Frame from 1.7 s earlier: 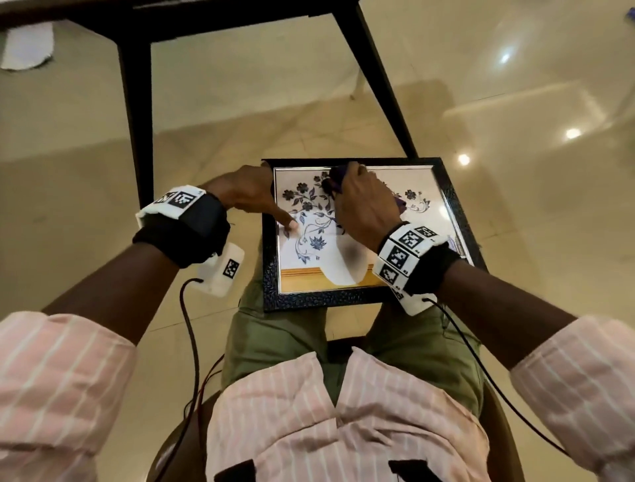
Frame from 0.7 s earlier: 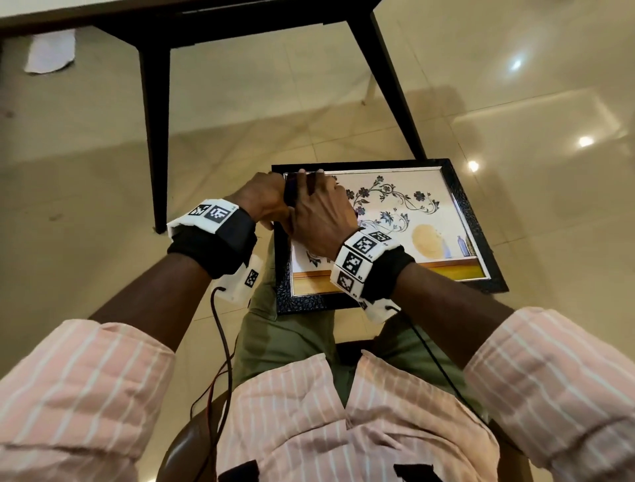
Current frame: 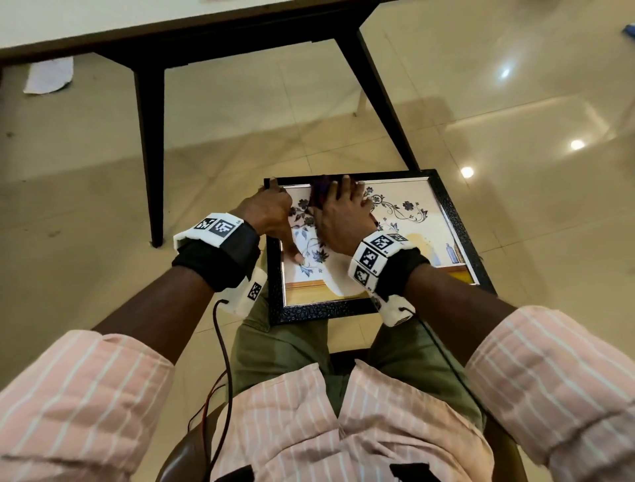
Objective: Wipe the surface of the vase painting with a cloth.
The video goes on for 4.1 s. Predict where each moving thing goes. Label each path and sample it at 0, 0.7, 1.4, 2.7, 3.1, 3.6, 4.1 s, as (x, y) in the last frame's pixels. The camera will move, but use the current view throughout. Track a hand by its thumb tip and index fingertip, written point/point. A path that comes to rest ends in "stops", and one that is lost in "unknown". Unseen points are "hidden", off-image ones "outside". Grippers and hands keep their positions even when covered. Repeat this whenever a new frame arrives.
purple cloth: (321, 193) (354, 196) (300, 209) (389, 206) (385, 223) (308, 241) (342, 243)
left hand: (302, 263)/(284, 219) (298, 257)/(289, 203) (303, 271)/(280, 233) (327, 278)/(302, 227) (326, 278)/(303, 218) (300, 284)/(298, 220) (325, 305)/(323, 259)
right hand: (309, 211)/(332, 183) (351, 207)/(365, 189) (292, 236)/(311, 197) (390, 227)/(389, 214) (372, 245)/(403, 220) (311, 267)/(311, 229) (326, 283)/(315, 252)

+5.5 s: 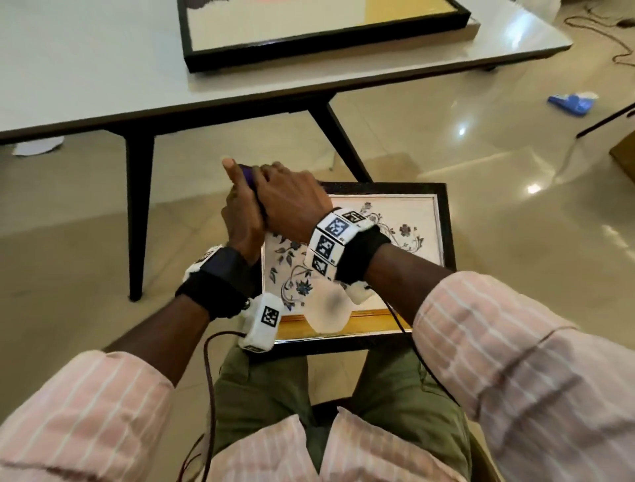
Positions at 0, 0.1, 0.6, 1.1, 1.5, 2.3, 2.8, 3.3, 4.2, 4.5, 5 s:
black-framed vase painting: (353, 263) (348, 264) (348, 266) (350, 268) (351, 267) (355, 268) (348, 268) (351, 271) (358, 278) stops
purple cloth: (248, 175) (243, 183) (276, 179) (291, 178) (285, 179) (284, 178) (321, 176) (389, 172) (406, 173) (437, 177) (472, 176)
left hand: (225, 163)/(271, 190) (208, 168)/(265, 198) (210, 162)/(239, 208) (208, 166)/(244, 213) (213, 162)/(242, 206) (232, 169)/(248, 194) (224, 169)/(237, 197) (320, 147)/(287, 191) (357, 155)/(330, 194) (393, 184)/(350, 192) (414, 189)/(380, 181)
right hand: (263, 196)/(260, 175) (244, 194)/(245, 173) (265, 191)/(287, 174) (276, 189)/(295, 181) (269, 192)/(285, 178) (263, 184)/(295, 175) (300, 187)/(323, 169) (365, 170)/(389, 173) (397, 154)/(411, 182) (437, 150)/(449, 172) (484, 141)/(475, 175)

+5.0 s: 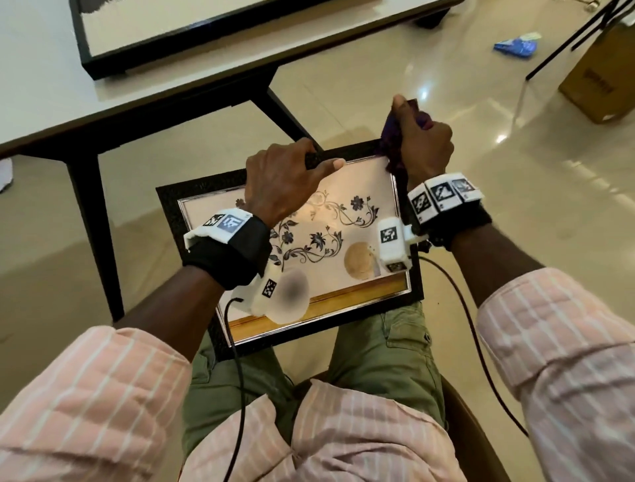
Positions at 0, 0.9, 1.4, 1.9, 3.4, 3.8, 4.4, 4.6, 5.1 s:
purple cloth: (397, 134) (392, 176) (392, 206) (394, 215) (419, 266) (422, 256) (407, 181) (391, 210) (371, 230)
left hand: (339, 157)/(310, 156) (338, 162)/(319, 157) (335, 164)/(316, 161) (332, 166)/(313, 164) (313, 195)/(288, 188) (245, 228)/(223, 239) (273, 179)/(267, 213) (262, 179)/(249, 211) (243, 185)/(235, 216)
right hand: (398, 96)/(401, 133) (381, 140)/(384, 171) (378, 175)/(384, 204) (381, 187)/(384, 209) (398, 244)/(408, 259) (411, 227)/(416, 235) (397, 160)/(401, 176) (393, 188)/(400, 209) (370, 200)/(370, 223)

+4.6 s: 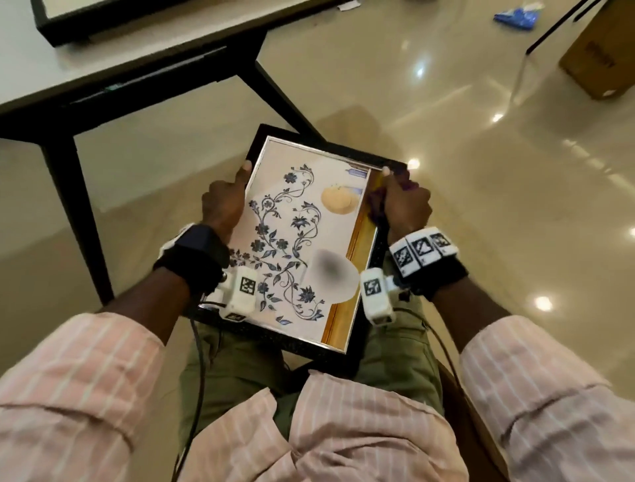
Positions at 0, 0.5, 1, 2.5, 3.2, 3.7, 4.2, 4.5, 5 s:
black-framed vase painting: (300, 238) (294, 232) (295, 239) (293, 188) (300, 177) (291, 174) (282, 171) (276, 170) (330, 232)
purple cloth: (387, 191) (366, 213) (368, 224) (399, 235) (387, 212) (365, 234) (367, 244) (436, 205) (326, 82)
left hand: (249, 159)/(237, 193) (228, 165)/(222, 200) (236, 170)/(229, 204) unknown
right hand: (389, 168)/(396, 190) (365, 180)/(365, 205) (360, 191)/(364, 211) (388, 207)/(390, 222) (399, 182)/(392, 201) (366, 206)/(370, 222) (360, 225)/(374, 242) (428, 189)/(448, 206) (311, 90)/(338, 73)

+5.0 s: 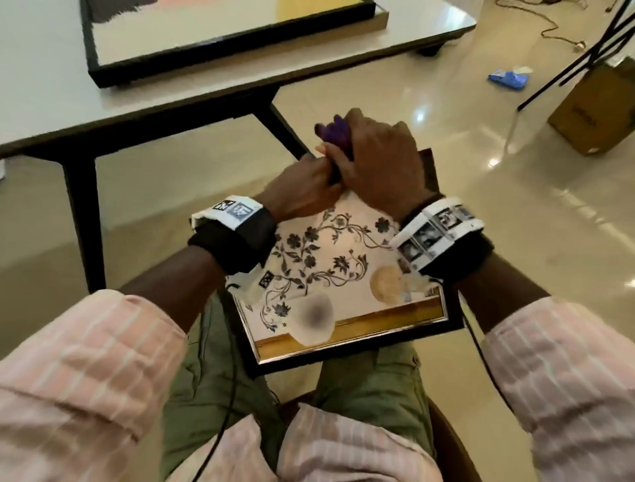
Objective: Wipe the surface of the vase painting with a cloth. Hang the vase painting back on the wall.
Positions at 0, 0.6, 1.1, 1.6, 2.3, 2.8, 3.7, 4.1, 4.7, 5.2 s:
black-framed vase painting: (332, 266) (343, 264) (343, 264) (324, 265) (309, 275) (306, 251) (332, 217) (316, 243) (289, 209) (163, 223)
purple cloth: (337, 134) (324, 154) (254, 168) (264, 172) (349, 168) (414, 123) (406, 10) stops
left hand: (346, 179)/(337, 190) (197, 167)/(235, 201) (197, 145)/(259, 177) (200, 155)/(210, 196) (273, 146)/(244, 197) (289, 159)/(245, 187) (319, 150)/(279, 168) (297, 142)/(253, 171) (207, 207)/(224, 242) (35, 256)/(58, 293)
right hand: (324, 141)/(349, 128) (296, 160)/(338, 157) (235, 187)/(251, 170) (251, 194)/(267, 175) (330, 185)/(345, 174) (415, 89)/(414, 102) outside (398, 182)/(390, 215) (347, 171)/(361, 199) (246, 182)/(263, 200)

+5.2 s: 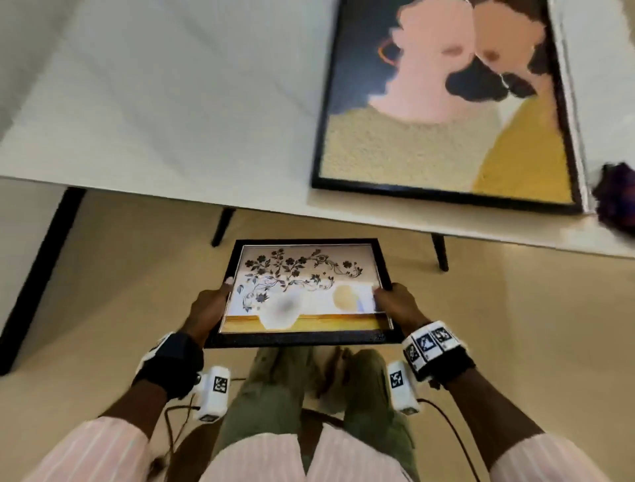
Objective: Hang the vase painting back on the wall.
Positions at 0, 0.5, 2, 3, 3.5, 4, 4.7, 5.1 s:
black-framed vase painting: (306, 288) (20, 331) hidden hidden hidden hidden hidden hidden
left hand: (234, 278)/(235, 302) outside unknown
right hand: (372, 288)/(376, 300) (124, 276)/(165, 274) unknown

